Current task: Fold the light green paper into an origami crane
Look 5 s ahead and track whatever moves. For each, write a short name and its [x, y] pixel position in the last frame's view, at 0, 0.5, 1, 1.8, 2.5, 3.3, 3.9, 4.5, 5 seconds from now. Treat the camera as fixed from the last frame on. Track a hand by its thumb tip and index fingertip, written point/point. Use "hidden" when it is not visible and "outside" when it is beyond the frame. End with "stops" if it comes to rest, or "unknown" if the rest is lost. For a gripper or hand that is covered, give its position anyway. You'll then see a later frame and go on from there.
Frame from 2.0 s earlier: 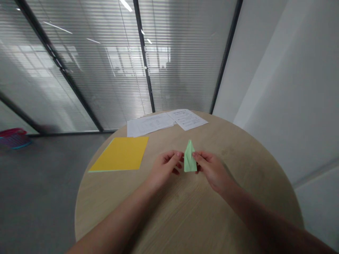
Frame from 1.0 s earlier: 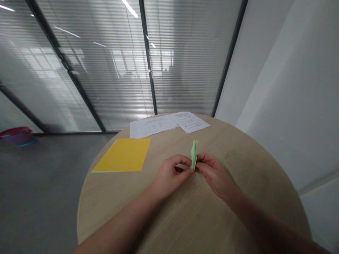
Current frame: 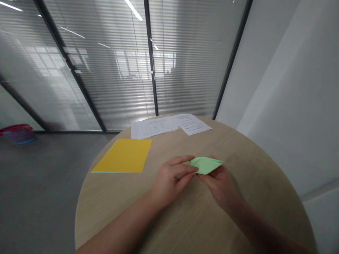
light green folded origami paper: [205, 165] [206, 166] [191, 159] [186, 160] [189, 160] [192, 165] [190, 165] [193, 160] [191, 157]
left hand: [194, 173]/[200, 172] [190, 170]/[195, 169] [194, 166]/[191, 168] [192, 170]/[191, 169] [186, 166]/[183, 147] [184, 166]/[187, 168] [185, 165]/[184, 149] [184, 161]/[181, 143] [195, 164]/[191, 163]
right hand: [194, 173]/[197, 164] [193, 172]/[196, 164] [192, 172]/[195, 170] [193, 170]/[190, 168] [199, 168]/[203, 164] [202, 170]/[197, 170] [200, 170]/[198, 160] [198, 168]/[199, 158] [196, 171]/[195, 171]

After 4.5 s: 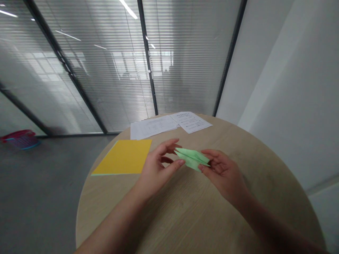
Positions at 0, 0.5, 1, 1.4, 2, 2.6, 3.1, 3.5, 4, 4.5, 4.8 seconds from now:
light green folded origami paper: [193, 159] [190, 155] [198, 157] [195, 162] [198, 159] [203, 164] [193, 163] [190, 160] [192, 162] [196, 168] [195, 168]
left hand: [183, 160]/[179, 142] [194, 163]/[191, 162] [195, 164]/[193, 170] [195, 166]/[189, 168] [194, 170]/[198, 166] [185, 167]/[186, 175] [194, 165]/[192, 169] [191, 163]/[188, 167] [189, 161]/[185, 165] [184, 168]/[192, 167] [185, 170]/[189, 172]
right hand: [198, 166]/[199, 156] [195, 170]/[195, 170] [193, 170]/[195, 171] [198, 166]/[198, 153] [195, 164]/[198, 149] [195, 174]/[194, 159] [192, 169]/[189, 162] [194, 170]/[195, 151] [194, 170]/[194, 151] [203, 173]/[196, 153] [203, 174]/[198, 172]

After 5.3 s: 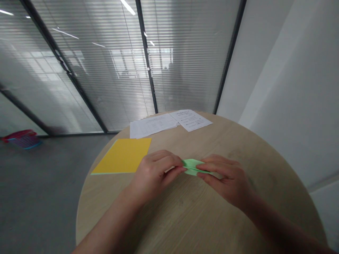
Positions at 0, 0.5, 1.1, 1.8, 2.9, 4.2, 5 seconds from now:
light green folded origami paper: [193, 167] [196, 166] [197, 159] [192, 165] [191, 169] [192, 155] [194, 154]
left hand: [185, 168]/[184, 169] [184, 164]/[184, 163] [187, 159]/[189, 156] [192, 164]/[186, 174] [192, 161]/[194, 164] [191, 163]/[187, 150] [189, 164]/[187, 158]
right hand: [199, 172]/[194, 171] [202, 166]/[201, 160] [203, 158]/[205, 157] [192, 165]/[192, 170] [193, 175]/[192, 169] [194, 164]/[203, 158] [193, 165]/[197, 166]

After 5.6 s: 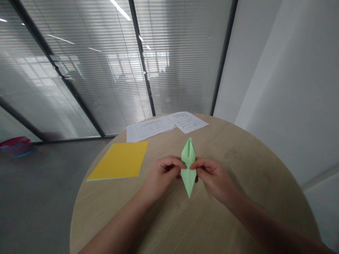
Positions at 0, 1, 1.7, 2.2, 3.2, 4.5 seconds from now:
light green folded origami paper: [189, 167] [188, 163] [188, 166] [183, 157] [187, 163] [187, 166]
left hand: [183, 168]/[186, 171] [189, 167]/[187, 167] [186, 165]/[187, 172] [183, 161]/[189, 166] [184, 165]/[182, 161] [188, 165]/[184, 172]
right hand: [193, 170]/[189, 172] [187, 167]/[187, 172] [187, 167]/[193, 174] [189, 167]/[183, 166] [188, 167]/[194, 167] [192, 166]/[192, 160]

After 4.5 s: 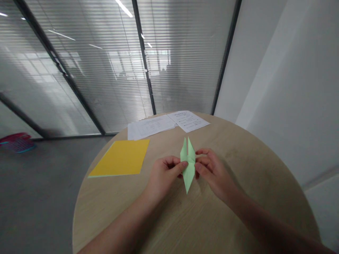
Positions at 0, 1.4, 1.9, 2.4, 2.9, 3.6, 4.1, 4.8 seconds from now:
light green folded origami paper: [188, 164] [196, 175] [195, 178] [193, 179] [196, 178] [195, 178] [196, 180] [194, 182]
left hand: [189, 163]/[185, 170] [187, 163]/[189, 167] [183, 162]/[184, 150] [183, 163]/[181, 159] [188, 165]/[187, 165] [187, 163]/[186, 170] [188, 163]/[187, 167] [178, 154]/[178, 160]
right hand: [193, 165]/[193, 159] [192, 172]/[190, 174] [191, 176]/[187, 178] [186, 179]/[186, 177] [187, 175]/[183, 172] [185, 175]/[186, 176] [186, 174]/[191, 181] [185, 178]/[192, 184]

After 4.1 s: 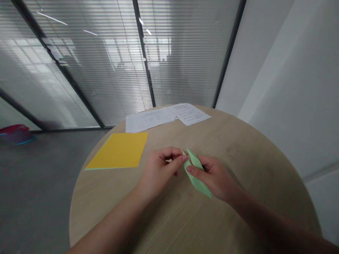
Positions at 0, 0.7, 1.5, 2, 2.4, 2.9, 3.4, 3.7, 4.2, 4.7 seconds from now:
light green folded origami paper: [197, 174] [194, 177] [196, 175] [195, 177] [198, 174] [196, 178] [196, 182] [197, 180] [195, 180] [191, 175]
left hand: [188, 157]/[187, 161] [178, 147]/[178, 153] [185, 153]/[187, 161] [182, 150]/[183, 159] [190, 161]/[189, 167] [188, 158]/[187, 166] [171, 143]/[171, 149] [191, 163]/[190, 170] [183, 151]/[183, 155] [188, 159]/[183, 166]

